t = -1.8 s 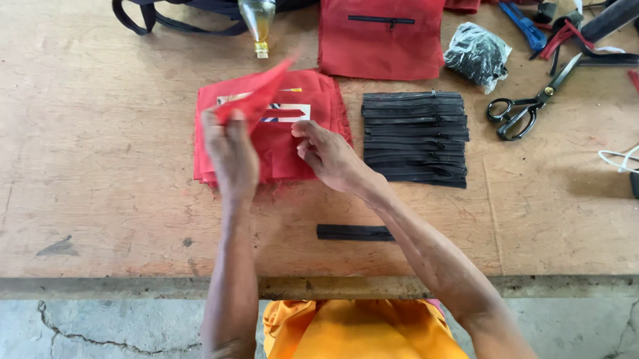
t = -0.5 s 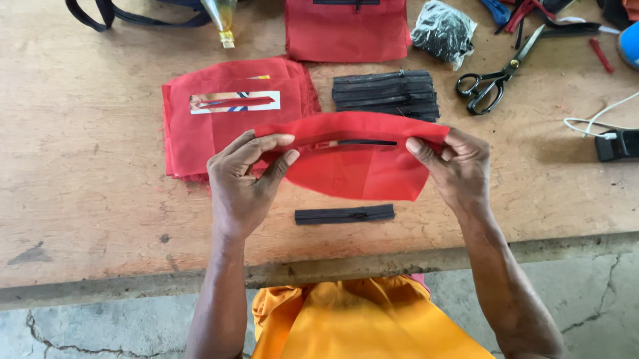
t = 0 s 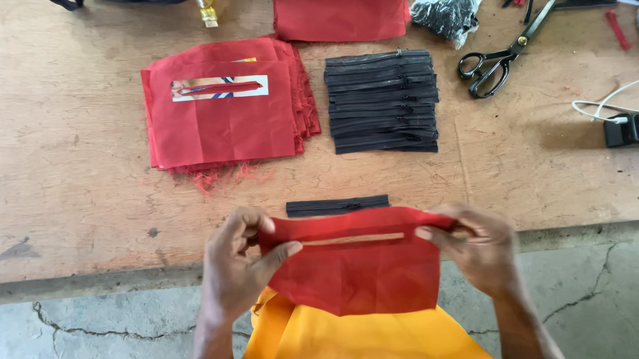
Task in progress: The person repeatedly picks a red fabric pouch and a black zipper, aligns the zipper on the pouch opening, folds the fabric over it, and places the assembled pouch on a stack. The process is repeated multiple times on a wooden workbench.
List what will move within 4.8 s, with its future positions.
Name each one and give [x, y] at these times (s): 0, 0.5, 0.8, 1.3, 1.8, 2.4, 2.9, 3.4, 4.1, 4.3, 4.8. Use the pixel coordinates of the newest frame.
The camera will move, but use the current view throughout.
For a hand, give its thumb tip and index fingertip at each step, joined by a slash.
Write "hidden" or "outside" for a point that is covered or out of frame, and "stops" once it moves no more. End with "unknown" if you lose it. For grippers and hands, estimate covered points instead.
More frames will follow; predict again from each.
red fabric panel with slit: [351, 261] [341, 245] [339, 246] [336, 242] [338, 242] [339, 240] [338, 234] [338, 233] [337, 229] stops
left hand: [295, 246]/[274, 227] [276, 231]/[275, 227] [273, 233]/[273, 229] [275, 229]/[273, 225] [272, 233]/[274, 225] [282, 228]/[274, 223] [283, 218]/[272, 219] stops
right hand: [427, 229]/[428, 223] [393, 220]/[398, 212] [389, 221]/[395, 214] [387, 219]/[392, 211] [387, 218]/[393, 211] [388, 213]/[394, 206] [387, 207]/[394, 198] [386, 206]/[394, 197] [392, 201]/[405, 195] [376, 206]/[378, 202] [365, 211]/[363, 205]

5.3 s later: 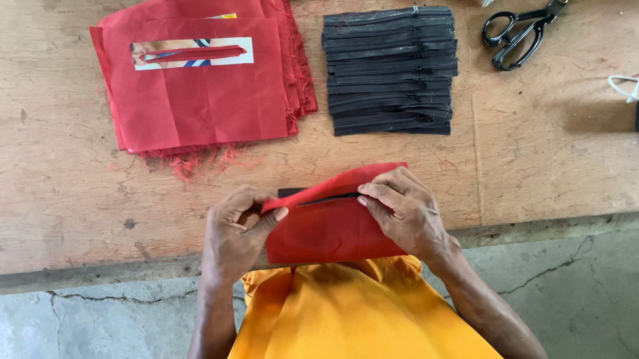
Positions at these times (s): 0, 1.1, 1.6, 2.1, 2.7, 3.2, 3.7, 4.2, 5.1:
black zipper: [332, 197] [333, 194] [333, 192] [333, 195] [337, 191] [344, 188] [345, 184] [345, 181] [340, 179]
left hand: [285, 212]/[277, 204] [293, 199]/[270, 164] [297, 197]/[272, 168] [299, 203]/[291, 193] [294, 193]/[280, 182] [313, 210]/[301, 200] [304, 193]/[292, 191] [305, 193]/[292, 185] [301, 191]/[291, 184]

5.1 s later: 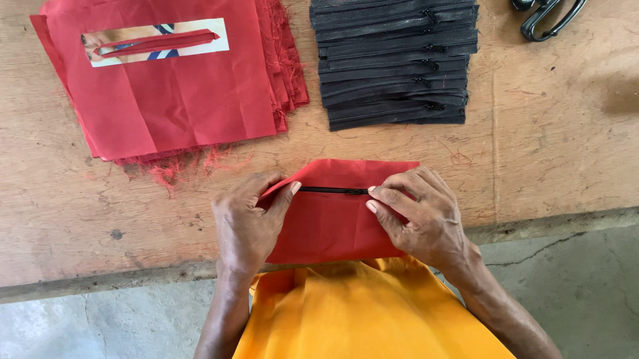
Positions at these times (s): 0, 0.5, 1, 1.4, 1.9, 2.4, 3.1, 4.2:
red fabric panel with slit: [339, 210] [329, 213] [325, 218] [324, 220] [322, 220] [330, 230] [338, 237] [391, 284]
black zipper: [337, 190] [324, 191] [317, 196] [316, 199] [315, 201] [328, 213] [338, 220] [396, 268]
left hand: [295, 185]/[283, 177] [281, 185]/[272, 170] [276, 187]/[262, 168] [276, 187]/[262, 167] [277, 183]/[249, 148] [337, 199]/[351, 181] [265, 187]/[263, 181] [354, 203]/[362, 178]
right hand: [371, 203]/[373, 193] [340, 199]/[337, 187] [343, 198]/[340, 185] [344, 198]/[341, 185] [344, 195]/[341, 177] [361, 194]/[357, 160] [414, 188]/[416, 175] [402, 180]/[406, 163]

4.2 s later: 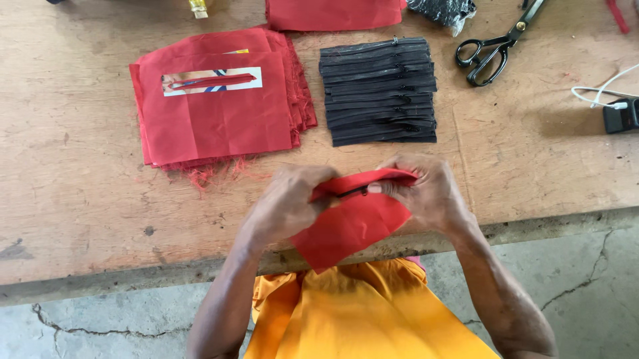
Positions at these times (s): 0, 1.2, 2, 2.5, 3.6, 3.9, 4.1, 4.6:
red fabric panel with slit: [353, 215] [407, 273] outside outside outside stops
black zipper: [351, 192] hidden outside outside outside stops
black zipper: hidden hidden hidden hidden [426, 25] [422, 41] [416, 59] [468, 80]
left hand: [336, 200]/[341, 183] [364, 213]/[380, 191] outside outside [407, 43]/[414, 16] [400, 47]/[407, 27] [400, 56]/[409, 35] [386, 63]/[400, 32]
right hand: [371, 190]/[372, 178] [410, 199]/[408, 185] outside outside [435, 29]/[440, 15] [453, 31]/[454, 29] [453, 47]/[453, 47] [576, 95]/[585, 79]

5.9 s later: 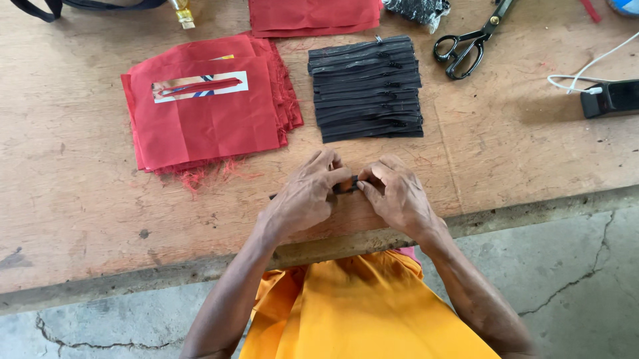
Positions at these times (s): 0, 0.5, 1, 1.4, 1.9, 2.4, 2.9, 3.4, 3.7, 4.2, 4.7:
black zipper: [334, 188] [340, 190] [331, 188] [326, 189] [326, 191] [330, 194] [333, 193] [327, 193] [324, 192] [325, 199] [325, 199]
red fabric panel with slit: [204, 113] [204, 113] [204, 113] [204, 113] [204, 113] [204, 113] [204, 113] [204, 113] [204, 113] [202, 105] [189, 81]
left hand: [322, 198]/[346, 187] [339, 198]/[349, 191] [341, 190]/[341, 181] [337, 188]/[343, 175] [333, 185]/[332, 179] [313, 190]/[314, 181] [293, 162]/[290, 160] [268, 137]/[256, 117] [259, 141]/[253, 122] [257, 136]/[254, 126] [141, 89]/[153, 90]
right hand: [362, 185]/[365, 178] [361, 184]/[366, 178] [363, 185]/[367, 179] [361, 181]/[365, 175] [365, 178]/[369, 174] [369, 182]/[372, 179] [374, 177]/[373, 175] [373, 176]/[374, 174] [369, 175]/[369, 172] [334, 172]/[332, 168] [293, 159]/[286, 139]

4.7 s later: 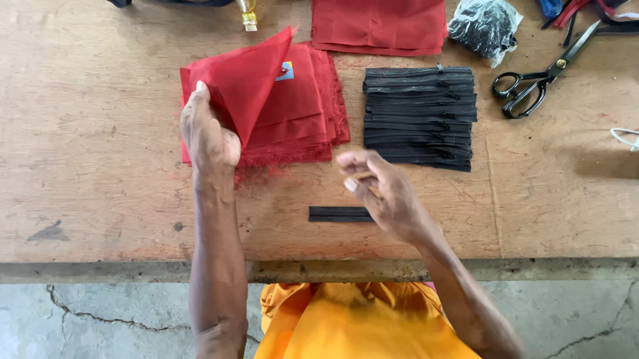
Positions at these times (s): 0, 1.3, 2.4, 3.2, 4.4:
red fabric panel with slit: [245, 82] [274, 112] [360, 185] [415, 341] [358, 256]
left hand: [201, 86]/[212, 88] [245, 89]/[254, 97] [293, 127]/[281, 115] [307, 340]/[311, 317] [302, 239]/[295, 231]
right hand: [346, 181]/[342, 159] [305, 137]/[294, 120] [413, 195]/[418, 154] [516, 303]/[522, 280] [412, 235]/[418, 228]

